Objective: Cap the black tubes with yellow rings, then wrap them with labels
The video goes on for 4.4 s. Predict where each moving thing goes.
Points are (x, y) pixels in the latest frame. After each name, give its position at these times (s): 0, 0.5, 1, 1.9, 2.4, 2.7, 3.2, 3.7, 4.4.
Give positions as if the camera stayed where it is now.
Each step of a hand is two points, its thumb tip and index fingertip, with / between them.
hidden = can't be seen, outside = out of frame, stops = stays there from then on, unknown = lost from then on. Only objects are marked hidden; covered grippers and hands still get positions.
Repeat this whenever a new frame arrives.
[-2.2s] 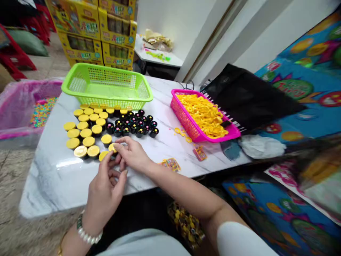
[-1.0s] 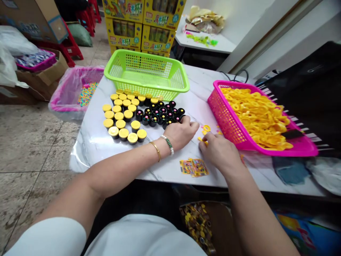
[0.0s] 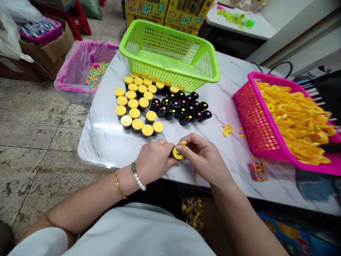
black tube: (174, 153) (176, 154) (177, 157) (173, 151) (168, 154) (165, 156) (161, 160) (165, 161) (167, 142)
yellow ring cap: (178, 152) (178, 153) (179, 155) (178, 151) (173, 155) (170, 158) (165, 163) (170, 162) (171, 138)
left hand: (177, 159)/(171, 154) (180, 164)/(174, 158) (175, 161)/(174, 158) (178, 165)/(176, 160) (211, 103)/(200, 103) unknown
right hand: (175, 146)/(180, 147) (178, 147)/(183, 149) (178, 148)/(182, 151) (182, 152)/(181, 157) (142, 99)/(141, 93) unknown

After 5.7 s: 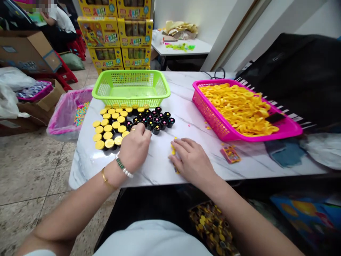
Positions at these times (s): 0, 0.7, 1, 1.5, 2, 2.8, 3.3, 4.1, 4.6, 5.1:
black tube: (143, 129) (142, 158) (141, 159) (136, 160) (138, 163) (142, 161) (143, 165) (147, 163) (145, 155) (137, 152)
yellow ring cap: (173, 150) (142, 162) (138, 159) (137, 158) (138, 161) (141, 159) (142, 163) (149, 159) (146, 153) (141, 148)
left hand: (145, 137)/(145, 140) (149, 161)/(149, 157) (150, 163)/(150, 158) (148, 156)/(151, 165) (151, 163)/(152, 162) (152, 163)/(152, 160) (152, 163)/(151, 160) (145, 164)/(146, 159) (148, 160)/(143, 146) (144, 167)/(153, 152)
right hand: (170, 155)/(171, 144) (153, 161)/(148, 160) (147, 152)/(147, 152) (146, 153)/(150, 155) (144, 159)/(147, 152) (142, 158)/(151, 155) (144, 161)/(152, 157) (144, 161)/(143, 157) (229, 121)/(225, 100) unknown

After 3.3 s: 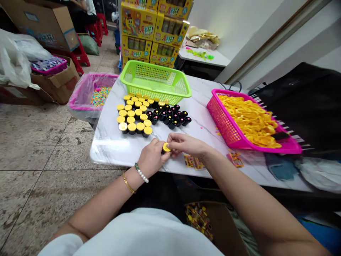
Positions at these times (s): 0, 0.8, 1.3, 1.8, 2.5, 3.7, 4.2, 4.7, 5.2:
black tube: (164, 150) (165, 149) (167, 142) (159, 140) (156, 139) (138, 129) stops
yellow ring cap: (167, 147) (167, 146) (168, 140) (163, 137) (159, 137) (138, 126) stops
handful of yellow ring caps: hidden hidden hidden hidden (245, 114) (200, 127) (202, 127) stops
black tube: hidden hidden hidden hidden hidden (175, 122) (175, 122) (177, 121) (168, 139)
yellow ring cap: hidden hidden hidden hidden hidden hidden hidden (188, 144) (172, 148)
left hand: (168, 152)/(166, 150) (163, 151)/(164, 147) (167, 148)/(165, 135) (159, 155)/(169, 143) (160, 155)/(167, 141) (150, 138)/(152, 130) (165, 141)/(164, 132) (175, 126)/(172, 127) (165, 143)/(167, 139)
right hand: (164, 148)/(169, 146) (164, 148)/(162, 145) (241, 129)/(242, 109) unknown

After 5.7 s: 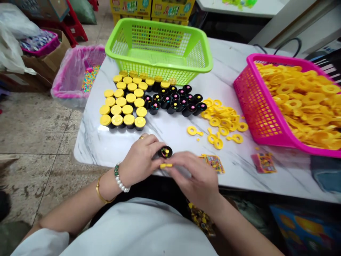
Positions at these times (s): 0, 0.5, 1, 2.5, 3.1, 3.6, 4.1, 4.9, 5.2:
black tube: (165, 152) (164, 152) (163, 153) (163, 154) (140, 139) (135, 140) stops
yellow ring cap: (166, 166) (166, 150) (166, 152) (165, 152) (141, 135) (135, 135) stops
black tube: hidden hidden hidden hidden (171, 106) (162, 111) (158, 155) stops
yellow ring cap: (192, 131) (192, 131) (192, 131) (192, 131) (192, 131) (192, 131) (192, 131) (162, 153) (161, 154)
left hand: (166, 157)/(167, 151) (169, 158)/(162, 155) (167, 159)/(165, 159) (167, 156)/(167, 152) (142, 141)/(143, 130) (139, 140)/(135, 129) (159, 162)/(157, 145) (160, 159)/(160, 150) (161, 160)/(160, 153)
right hand: (170, 166)/(166, 167) (165, 143)/(171, 146) (164, 143)/(171, 147) (161, 149)/(171, 148) (189, 131)/(192, 130) (161, 114)/(159, 110) (164, 157)/(165, 160) (159, 157)/(155, 149) (158, 158)/(155, 149)

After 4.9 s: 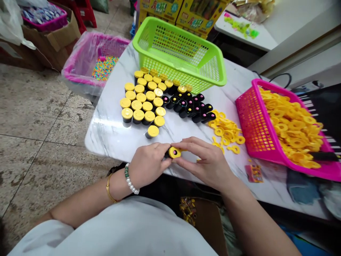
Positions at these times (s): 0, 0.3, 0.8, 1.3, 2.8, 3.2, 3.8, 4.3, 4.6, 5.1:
black tube: (151, 134) (151, 134) (151, 134) (151, 134) (151, 134) (148, 130) (145, 126) stops
yellow ring cap: (153, 131) (153, 131) (153, 131) (153, 131) (153, 131) (149, 126) (146, 122) stops
black tube: (169, 153) (169, 154) (169, 153) (171, 155) (175, 157) (159, 137) (158, 135) stops
yellow ring cap: (175, 152) (173, 153) (174, 154) (175, 155) (177, 155) (162, 133) (160, 132) stops
black tube: hidden hidden hidden hidden hidden hidden (195, 115) (190, 133) (185, 144) (144, 159)
yellow ring cap: hidden hidden hidden hidden hidden hidden (235, 147) (186, 165) (168, 182) (142, 179)
left hand: (171, 158)/(171, 149) (171, 159)/(170, 153) (176, 152)/(173, 158) (176, 146)/(171, 158) (180, 163)/(172, 156) (159, 150)/(156, 140) (193, 125)/(189, 123) (186, 137)/(184, 139) (180, 148)/(180, 146) (147, 163)/(150, 152)
right hand: (174, 156)/(170, 147) (173, 157)/(171, 148) (172, 157)/(169, 151) (171, 157)/(172, 154) (172, 155)/(173, 149) (161, 131)/(162, 133) (221, 147)/(223, 150) (227, 148)/(214, 146) (207, 176)/(201, 168) (142, 174)/(137, 166)

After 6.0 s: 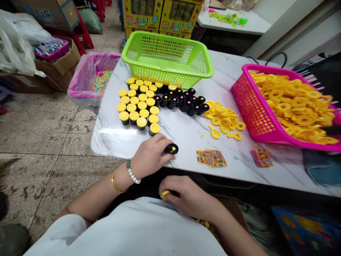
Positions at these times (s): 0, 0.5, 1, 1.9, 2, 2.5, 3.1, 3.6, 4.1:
black tube: (172, 149) (172, 150) (169, 147) (174, 151) (174, 152) (171, 146) (165, 126) stops
yellow ring cap: (165, 193) (175, 150) (175, 148) (176, 150) (177, 152) (174, 140) (166, 122) stops
black tube: hidden hidden hidden hidden hidden (193, 109) (193, 109) (189, 116) (177, 140)
left hand: (172, 154)/(174, 146) (176, 155)/(175, 148) (179, 150)/(176, 153) (178, 156)/(176, 152) (178, 156)/(174, 153) (168, 155)/(169, 141) (175, 154)/(176, 150) (176, 149)/(174, 133) (177, 147)/(179, 137)
right hand: (163, 190)/(159, 193) (173, 144)/(178, 146) (175, 141)/(179, 147) (170, 152)/(178, 147) (169, 150)/(176, 148) (169, 144)/(171, 142) (171, 122)/(171, 113) (193, 120)/(191, 122) (209, 129)/(218, 130)

